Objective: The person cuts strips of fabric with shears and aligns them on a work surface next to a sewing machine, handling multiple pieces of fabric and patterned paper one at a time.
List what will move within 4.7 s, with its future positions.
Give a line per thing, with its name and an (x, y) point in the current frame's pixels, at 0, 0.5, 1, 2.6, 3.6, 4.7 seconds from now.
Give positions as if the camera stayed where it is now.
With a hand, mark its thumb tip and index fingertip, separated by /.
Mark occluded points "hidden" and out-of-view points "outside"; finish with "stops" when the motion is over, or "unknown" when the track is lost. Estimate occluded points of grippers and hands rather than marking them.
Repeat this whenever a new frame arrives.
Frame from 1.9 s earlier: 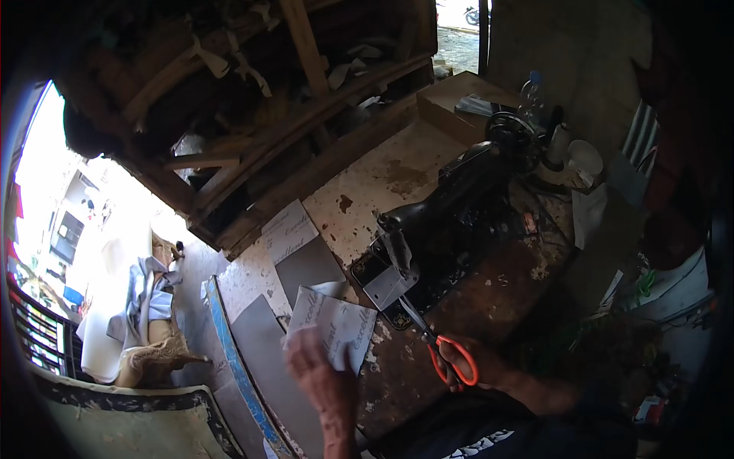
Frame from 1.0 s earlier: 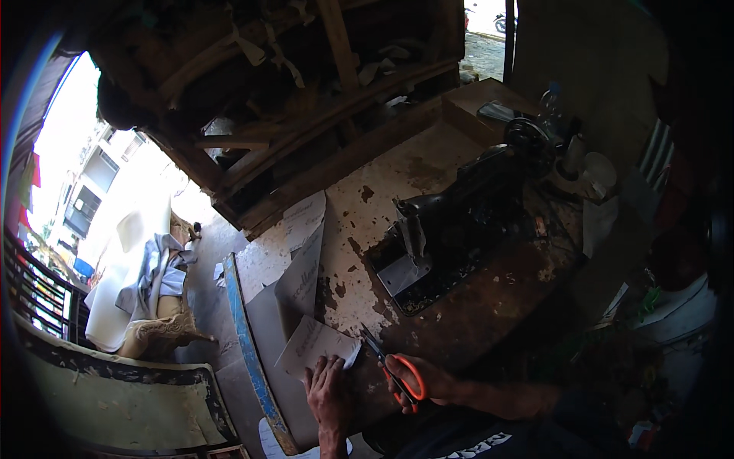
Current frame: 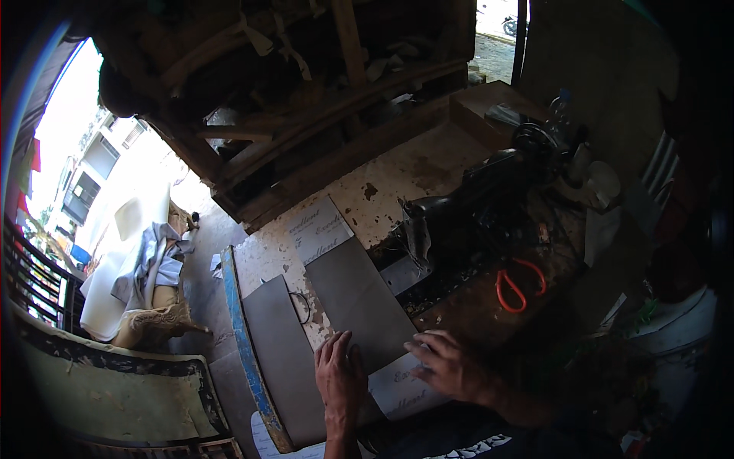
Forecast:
gray fabric strip with patterned ends: (358, 301) (350, 302) (351, 300) (274, 307) stops
gray fabric strip: (283, 356) (285, 348) (292, 369) (380, 357) (383, 338) (393, 348)
gray fabric strip: hidden hidden hidden (614, 271) (614, 271) (618, 238)
left hand: (350, 347)/(343, 332) (287, 361)/(258, 361) (283, 373)/(277, 374) (359, 352)/(331, 332) (355, 309)/(336, 288) (374, 325)/(354, 303)
right hand: (411, 371)/(409, 344) (393, 367)/(391, 341) (334, 305)/(329, 285) (466, 372)/(477, 343) (570, 269)/(574, 266) (653, 132)/(652, 129)

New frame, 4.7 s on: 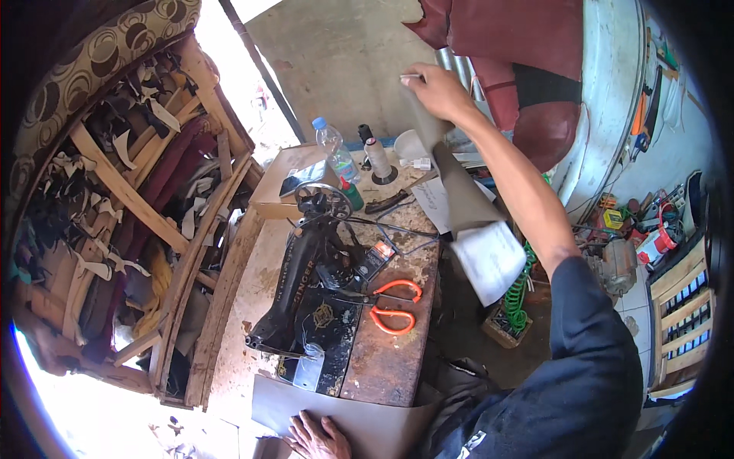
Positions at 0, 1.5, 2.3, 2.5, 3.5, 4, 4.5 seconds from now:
gray fabric strip: (350, 425) (350, 420) (372, 434) (372, 434) (354, 431) (369, 431) (368, 431)
gray fabric strip: (456, 184) (419, 161) stops
white patterned square with script lettering: hidden (458, 196) (307, 413) (322, 419) (313, 410) (324, 398) (323, 396)
white patterned square with script lettering: hidden (476, 187) (332, 451) outside outside stops
left hand: (325, 418)/(302, 413) (332, 417)/(307, 411) outside/(309, 453) outside (304, 423)/(292, 426) (315, 418)/(311, 422) (313, 415)/(311, 418)
right hand: (405, 75)/(406, 71) (482, 172)/(490, 154) (308, 421)/(311, 410) (298, 410)/(296, 396) (401, 433)/(391, 424) (407, 424)/(393, 414) (407, 424)/(393, 415)

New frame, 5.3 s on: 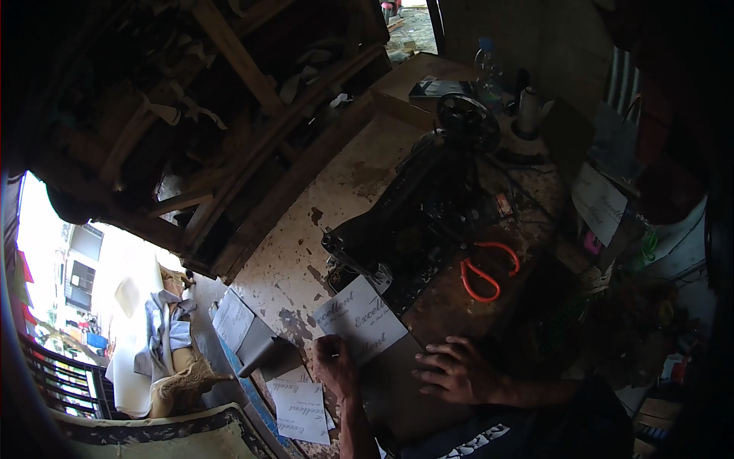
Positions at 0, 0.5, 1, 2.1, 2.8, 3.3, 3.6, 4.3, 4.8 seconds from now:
gray fabric strip: (392, 381) (392, 381) (392, 381) (393, 377) (394, 374) (396, 374) (424, 380) (430, 373) (431, 370)
white patterned square with script lettering: (360, 321) (359, 321) (359, 321) (360, 319) (369, 318) (370, 317) (390, 324) stops
left hand: (342, 336)/(336, 338) (344, 337)/(337, 338) (344, 336)/(336, 338) (342, 338)/(337, 337) (352, 295)/(339, 283) (354, 291)/(344, 284) (371, 310)/(360, 301) (391, 306)/(375, 290) (399, 305)/(382, 288)
right hand: (424, 388)/(418, 374) (423, 389)/(418, 374) (423, 389)/(418, 374) (425, 389)/(418, 373) (425, 391)/(420, 376) (427, 389)/(420, 374) (457, 387)/(461, 374) (461, 384)/(475, 377) (394, 295)/(385, 272)

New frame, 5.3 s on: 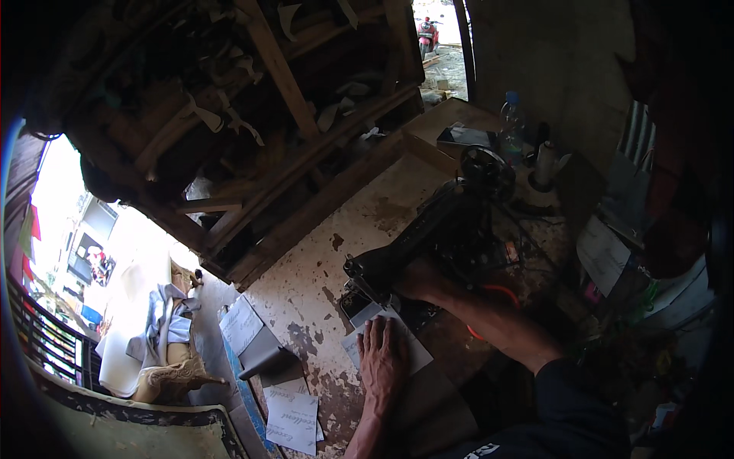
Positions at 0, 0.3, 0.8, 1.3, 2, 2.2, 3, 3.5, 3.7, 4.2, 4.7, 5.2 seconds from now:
gray fabric strip: (424, 394) (428, 393) (428, 394) (424, 389) (411, 380) (405, 376) (400, 387) (394, 382) (397, 376) (399, 375) (401, 371) (399, 368)
white patterned square with script lettering: (389, 348) (393, 346) (392, 347) (388, 344) (376, 332) (371, 328) (355, 319) (342, 313) (343, 310) (342, 308) stops
left hand: (402, 335)/(387, 316) (404, 335)/(390, 316) (405, 338)/(392, 319) (402, 335)/(389, 315) (387, 317)/(375, 303) (382, 312)/(372, 299) (389, 339)/(391, 321) (380, 328)/(379, 311) (381, 324)/(378, 307) (382, 326)/(378, 307) (382, 325)/(380, 307) (379, 320)/(375, 302)
right hand: (385, 270)/(381, 259) (368, 274)/(358, 260) (370, 278)/(360, 261) (371, 274)/(364, 259) (371, 276)/(363, 260) (368, 276)/(361, 260) (418, 370)/(418, 352) (406, 318)/(406, 318) (379, 279)/(380, 282) (364, 259)/(357, 261) (366, 253)/(358, 253) (368, 248)/(359, 245)

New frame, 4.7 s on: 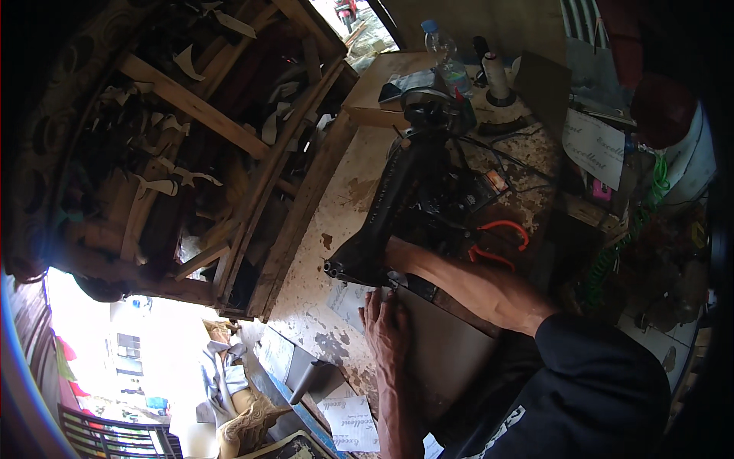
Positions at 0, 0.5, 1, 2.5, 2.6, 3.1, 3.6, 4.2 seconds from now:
orange-handled shears: (484, 241) (484, 241) (471, 261) (434, 328) (442, 323) (492, 254) stops
gray fabric strip: (436, 342) (433, 340) (420, 364) (403, 345) (398, 344) (379, 343) stops
white patterned square with script lettering: (352, 303) (349, 302) (342, 317) (318, 304) (306, 305) (293, 296) stops
white patterned square with script lettering: (353, 426) (353, 426) (353, 426) (353, 426) (353, 426) (353, 426) (354, 412) (349, 408)
left hand: (398, 305)/(390, 288) (393, 301)/(382, 285) (376, 332)/(368, 317) (351, 313)/(335, 302) (339, 306)/(321, 297) (355, 382)/(335, 375) (347, 415)/(336, 421) (347, 407)/(330, 417)
right hand: (353, 244)/(345, 247) (352, 239)/(343, 239) (473, 242)/(462, 225) (441, 328)/(446, 315) (455, 317)/(450, 291) (466, 294)/(460, 270) (439, 373)/(424, 360) (442, 368)/(429, 356)

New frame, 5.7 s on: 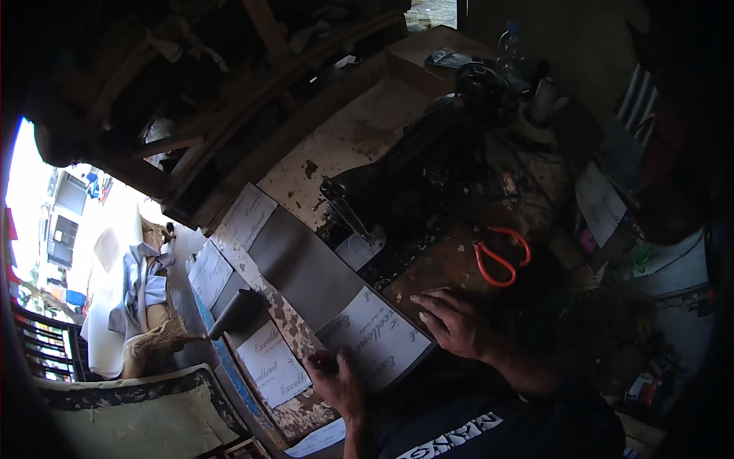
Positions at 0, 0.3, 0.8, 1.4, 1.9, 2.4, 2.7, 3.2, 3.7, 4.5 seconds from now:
gray fabric strip: (307, 273) (307, 273) (308, 273) (323, 254) (315, 249) stops
white patterned square with script lettering: (376, 337) (378, 338) (375, 337) (378, 313) (382, 314) (383, 311) (383, 310) (384, 310) (386, 312) (381, 304)
left hand: (341, 348)/(329, 354) (344, 349)/(332, 355) (341, 344)/(313, 334) (375, 285)/(363, 257) (375, 289)/(372, 269) (378, 288)/(373, 263) (375, 280)/(364, 256) (368, 273)/(359, 264) (367, 274)/(362, 265) (390, 282)/(372, 261)
right hand: (424, 312)/(416, 295) (423, 315)/(415, 298) (424, 346)/(416, 339) (421, 329)/(416, 318) (476, 63)/(484, 65) (414, 300)/(408, 288) (409, 323)/(405, 306) stops

